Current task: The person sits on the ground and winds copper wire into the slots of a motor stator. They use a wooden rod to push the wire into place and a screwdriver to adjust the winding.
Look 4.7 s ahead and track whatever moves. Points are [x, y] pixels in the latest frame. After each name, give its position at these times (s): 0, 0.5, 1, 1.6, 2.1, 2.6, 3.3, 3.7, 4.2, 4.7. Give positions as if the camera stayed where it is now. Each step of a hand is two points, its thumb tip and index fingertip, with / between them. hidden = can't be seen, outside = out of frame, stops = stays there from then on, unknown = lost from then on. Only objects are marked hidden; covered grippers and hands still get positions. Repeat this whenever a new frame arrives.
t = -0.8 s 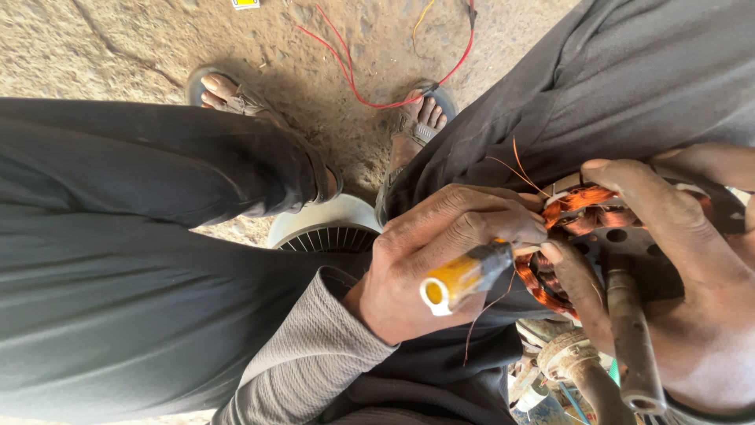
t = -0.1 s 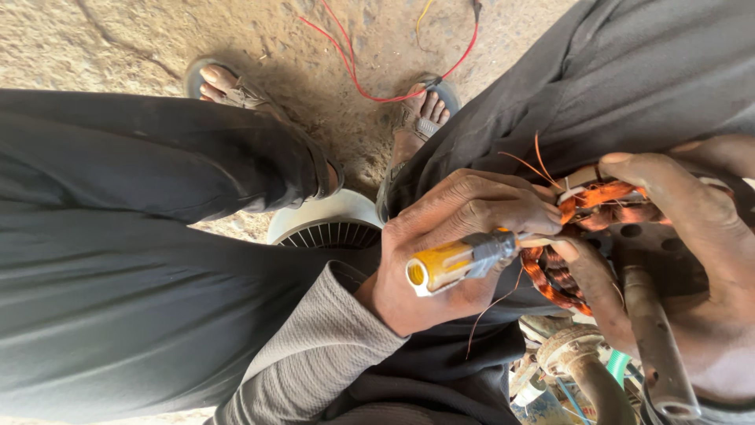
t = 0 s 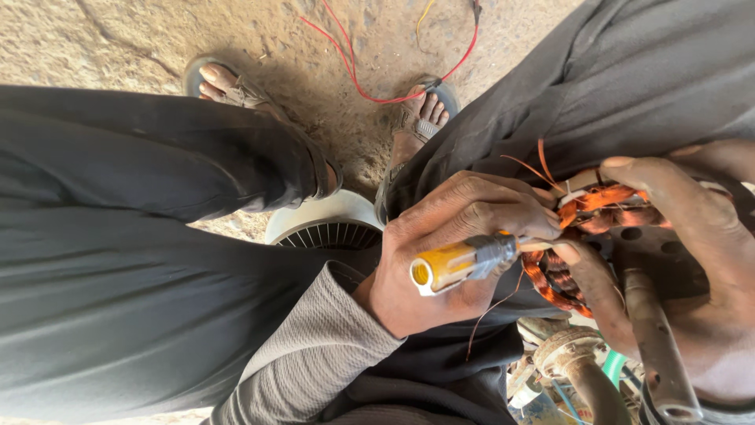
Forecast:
yellow-handled screwdriver: [477, 256] [447, 234] [437, 273] [449, 316] [448, 295] [462, 290] [477, 265] [480, 272] [445, 280] [432, 273]
copper-wound motor stator with shaft: [629, 253] [622, 252] [630, 255] [637, 252] [635, 251] [634, 248] [642, 239] [650, 238] [630, 252] [620, 247]
left hand: [518, 245]/[537, 228] [528, 250]/[519, 229] [532, 264]/[527, 249] [543, 274]/[536, 268] [539, 254]/[535, 248] [562, 259]/[559, 242] [561, 247]/[574, 234] [569, 258]/[568, 248] [557, 288]/[534, 268] [530, 282]/[513, 261]
right hand: [577, 244]/[618, 164] [568, 248]/[609, 171] [573, 246]/[612, 195] [558, 271]/[563, 243] [558, 249]/[571, 226] [592, 235]/[588, 230] [597, 223]/[603, 221] [605, 226]/[613, 222] [598, 266]/[616, 259] [582, 236]/[628, 213]

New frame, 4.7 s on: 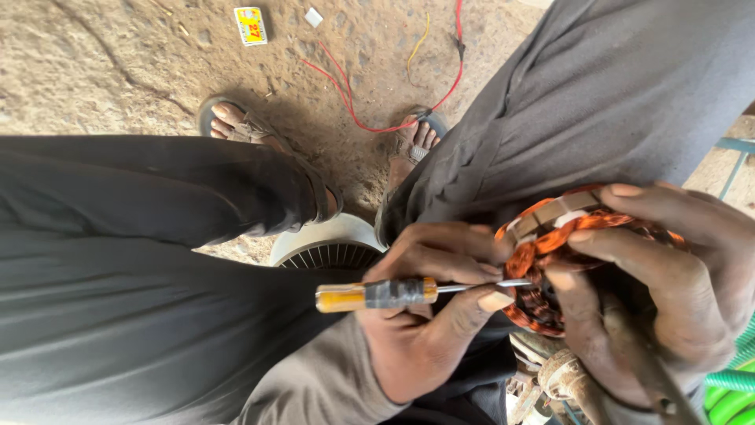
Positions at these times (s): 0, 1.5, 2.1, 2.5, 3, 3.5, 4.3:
yellow-handled screwdriver: [410, 292] [382, 205] [436, 330] [479, 354] [494, 351] [530, 341] [491, 355]
copper-wound motor stator with shaft: [590, 266] [557, 256] [554, 282] [557, 282] [563, 280] [558, 283] [557, 282]
left hand: [499, 299]/[485, 279] [461, 203]/[479, 185] [559, 290]/[557, 271] [573, 301]/[557, 284] [575, 297]/[560, 284] [646, 258]/[634, 247] [585, 281]/[556, 282]
right hand: [556, 256]/[594, 233] [626, 190]/[638, 192] [603, 239]/[625, 226] [583, 258]/[623, 231] [595, 251]/[618, 238] [590, 260]/[613, 238] [590, 251]/[615, 235]

